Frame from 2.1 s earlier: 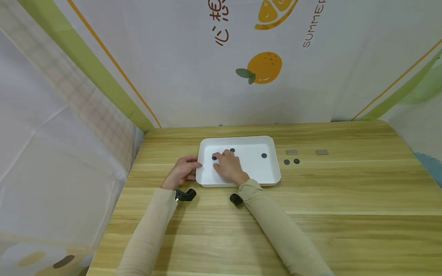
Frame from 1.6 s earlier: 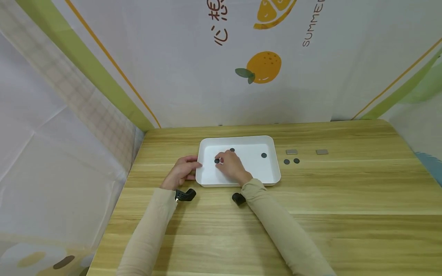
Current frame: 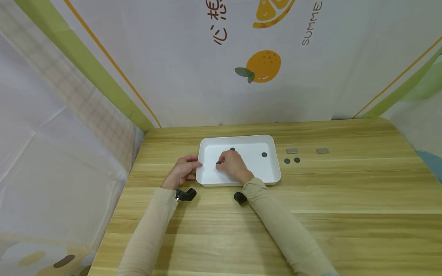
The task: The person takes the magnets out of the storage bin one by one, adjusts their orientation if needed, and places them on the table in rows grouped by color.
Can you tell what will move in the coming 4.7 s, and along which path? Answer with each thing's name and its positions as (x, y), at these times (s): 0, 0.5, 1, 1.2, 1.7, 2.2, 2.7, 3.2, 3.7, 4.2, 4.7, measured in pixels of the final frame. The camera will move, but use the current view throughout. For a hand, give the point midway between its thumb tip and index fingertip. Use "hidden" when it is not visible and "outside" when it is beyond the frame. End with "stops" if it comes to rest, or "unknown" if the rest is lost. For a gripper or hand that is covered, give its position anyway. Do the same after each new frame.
round dark gray magnet: (218, 163) (219, 162) (221, 160) (223, 158) (227, 157) (233, 157) (239, 155) (245, 154) (251, 153) (259, 151) (265, 151)
right hand: (216, 165) (215, 165) (217, 162) (219, 160) (223, 158) (229, 158) (234, 156) (241, 155) (247, 154) (254, 153) (261, 152)

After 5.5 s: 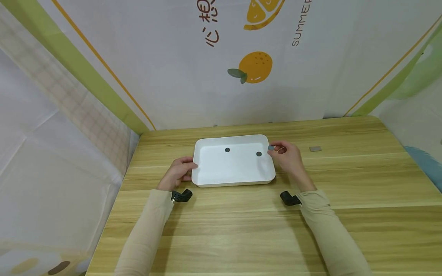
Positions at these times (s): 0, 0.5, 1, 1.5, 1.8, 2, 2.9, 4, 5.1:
round dark gray magnet: (271, 148) (284, 143) (293, 145) (300, 148) (303, 151) (303, 152) (303, 156) stops
right hand: (267, 149) (280, 144) (289, 144) (296, 148) (300, 152) (300, 153) (300, 157) stops

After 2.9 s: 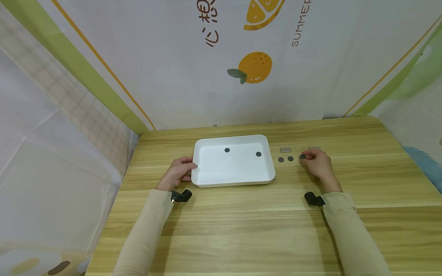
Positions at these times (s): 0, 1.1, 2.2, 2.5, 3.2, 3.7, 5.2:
right hand: (299, 157) (298, 158) (299, 158) (299, 158) (283, 144) (256, 141) (224, 153)

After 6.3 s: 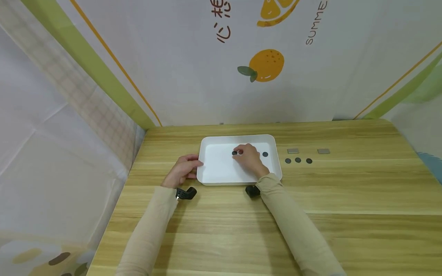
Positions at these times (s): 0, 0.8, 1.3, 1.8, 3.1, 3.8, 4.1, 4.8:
round dark gray magnet: (235, 153) (235, 153) (235, 154) (236, 155) (245, 150) (257, 146) (263, 144) (283, 143)
right hand: (230, 154) (230, 155) (232, 156) (232, 157) (240, 149) (253, 147) (258, 146) (277, 145)

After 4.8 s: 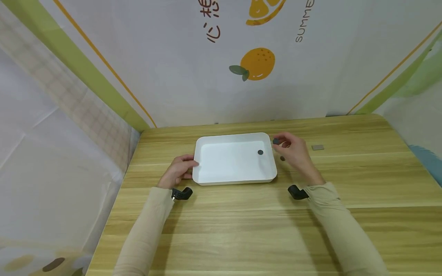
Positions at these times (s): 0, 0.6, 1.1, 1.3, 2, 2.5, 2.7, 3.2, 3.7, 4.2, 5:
round dark gray magnet: (276, 141) (291, 144) (302, 147) (305, 148) (313, 153) (316, 155) stops
right hand: (271, 143) (286, 145) (297, 147) (301, 149) (309, 152) (311, 155) (312, 156) (311, 157) (310, 157) (311, 157) (308, 151)

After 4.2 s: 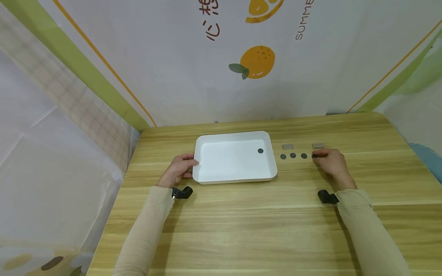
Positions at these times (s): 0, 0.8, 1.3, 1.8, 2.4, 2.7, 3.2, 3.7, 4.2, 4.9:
round dark gray magnet: (260, 151) (260, 151) (260, 151) (260, 151) (260, 152) (260, 153) (260, 153) (260, 153) (261, 153) (269, 146)
right hand: (311, 155) (308, 150) (272, 145) (257, 152) (257, 153) (256, 154) (256, 155) (257, 156) (258, 156) (266, 148)

